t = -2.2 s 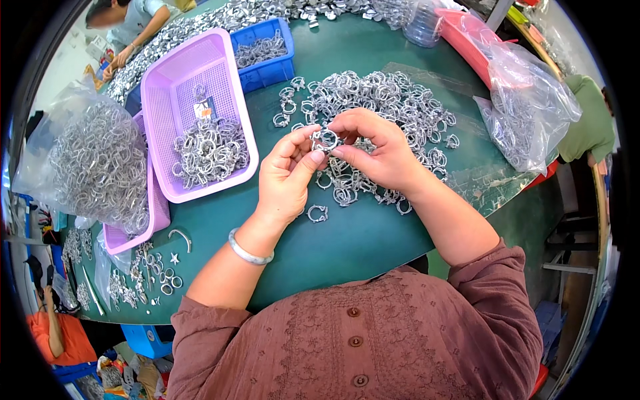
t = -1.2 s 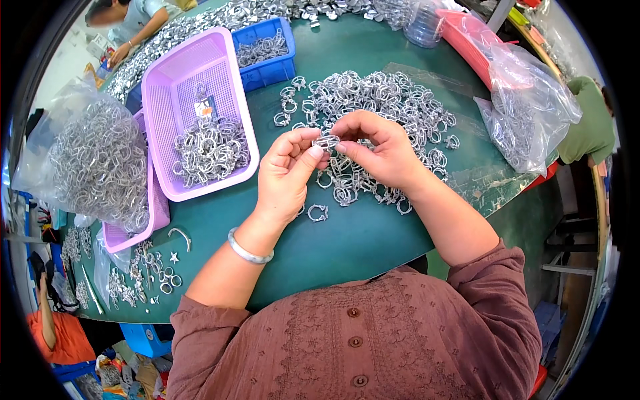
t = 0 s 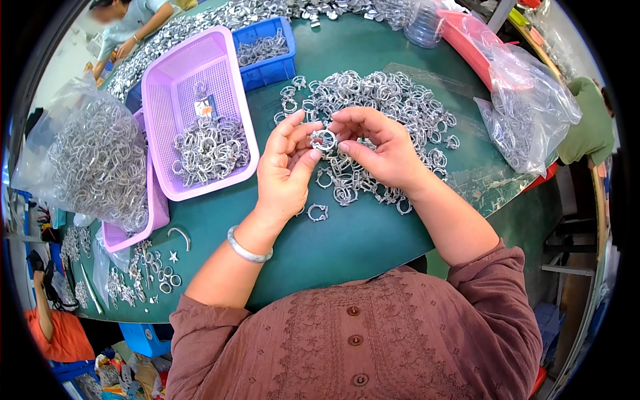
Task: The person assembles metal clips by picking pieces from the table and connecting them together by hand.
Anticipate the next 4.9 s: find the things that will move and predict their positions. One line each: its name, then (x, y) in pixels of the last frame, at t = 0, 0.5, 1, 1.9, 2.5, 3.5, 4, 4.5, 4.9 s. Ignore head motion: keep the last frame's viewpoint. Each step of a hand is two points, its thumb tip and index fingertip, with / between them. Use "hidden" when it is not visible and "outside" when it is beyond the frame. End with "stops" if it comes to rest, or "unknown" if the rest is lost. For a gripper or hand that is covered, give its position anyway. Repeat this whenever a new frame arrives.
silver metal claw clip: (323, 140) (321, 139) (307, 132) hidden hidden hidden hidden hidden hidden
left hand: (318, 153)/(300, 112) (311, 146)/(314, 118) (295, 137)/(308, 114) (318, 182)/(319, 165) (323, 153)/(314, 149) (314, 152)/(315, 134) stops
right hand: (343, 145)/(336, 116) (347, 143)/(338, 117) (351, 138)/(341, 115) (342, 165)/(334, 158) (337, 165)/(333, 144) (336, 156)/(338, 130) (336, 155)/(336, 132) stops

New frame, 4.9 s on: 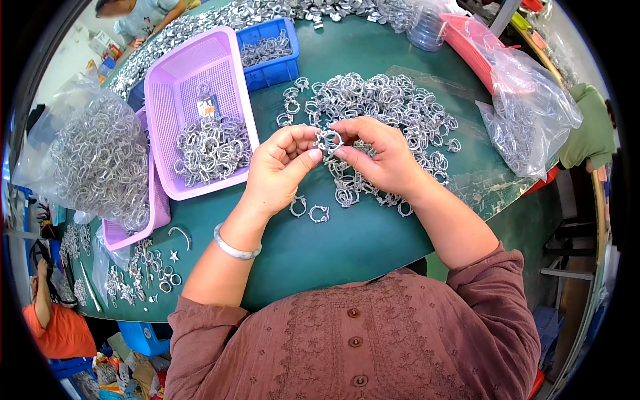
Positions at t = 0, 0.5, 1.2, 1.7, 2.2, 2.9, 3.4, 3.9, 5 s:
left hand: (317, 153)/(319, 134) (300, 139)/(316, 133) unknown

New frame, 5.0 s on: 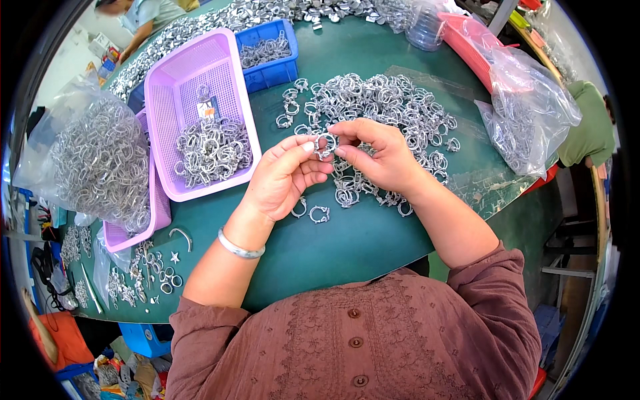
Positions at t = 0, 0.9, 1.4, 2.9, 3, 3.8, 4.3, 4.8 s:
silver metal claw clip: (324, 145) (324, 147) (323, 149) (183, 109) (166, 108) (294, 130) (331, 133) (327, 140)
left hand: (305, 142)/(322, 141) (308, 141)/(321, 140) (305, 138)/(322, 145) (190, 122)/(178, 106) (170, 118)/(157, 104) (291, 144)/(288, 141) (320, 137)/(327, 136) (313, 142)/(323, 136)

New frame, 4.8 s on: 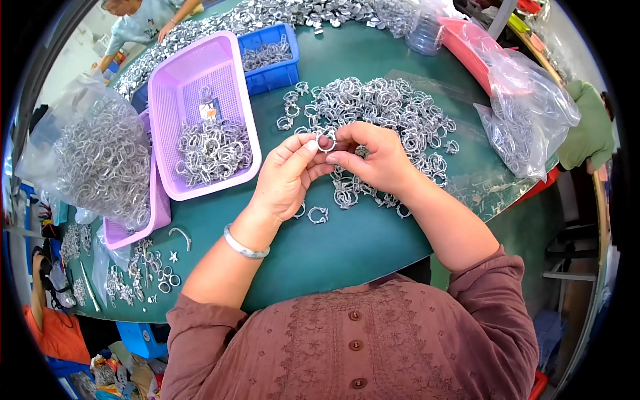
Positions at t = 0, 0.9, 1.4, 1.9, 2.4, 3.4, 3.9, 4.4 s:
left hand: (312, 143)/(322, 137) (314, 145)/(322, 129) (310, 143)/(321, 132) (311, 143)/(319, 132) (314, 147)/(320, 131) (321, 155)/(318, 140) (324, 159)/(317, 139) (325, 158)/(320, 133)
right hand: (333, 158)/(337, 142) (334, 158)/(336, 140) (334, 159)/(336, 138) (337, 154)/(336, 132) (340, 150)/(335, 128) (342, 147)/(331, 130) (344, 144)/(331, 126) (345, 141)/(333, 123)

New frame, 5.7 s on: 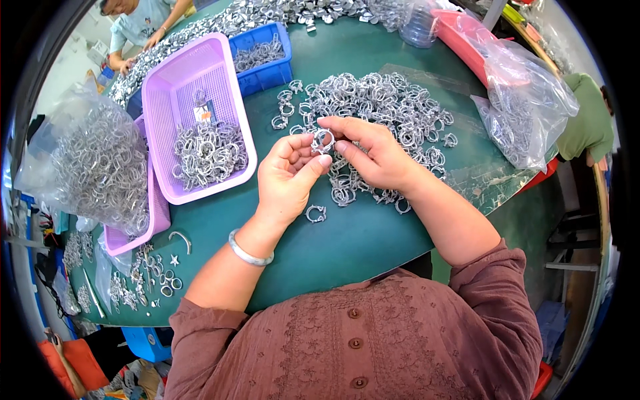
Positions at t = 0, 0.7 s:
left hand: (323, 157)/(315, 137) (305, 142)/(329, 153)

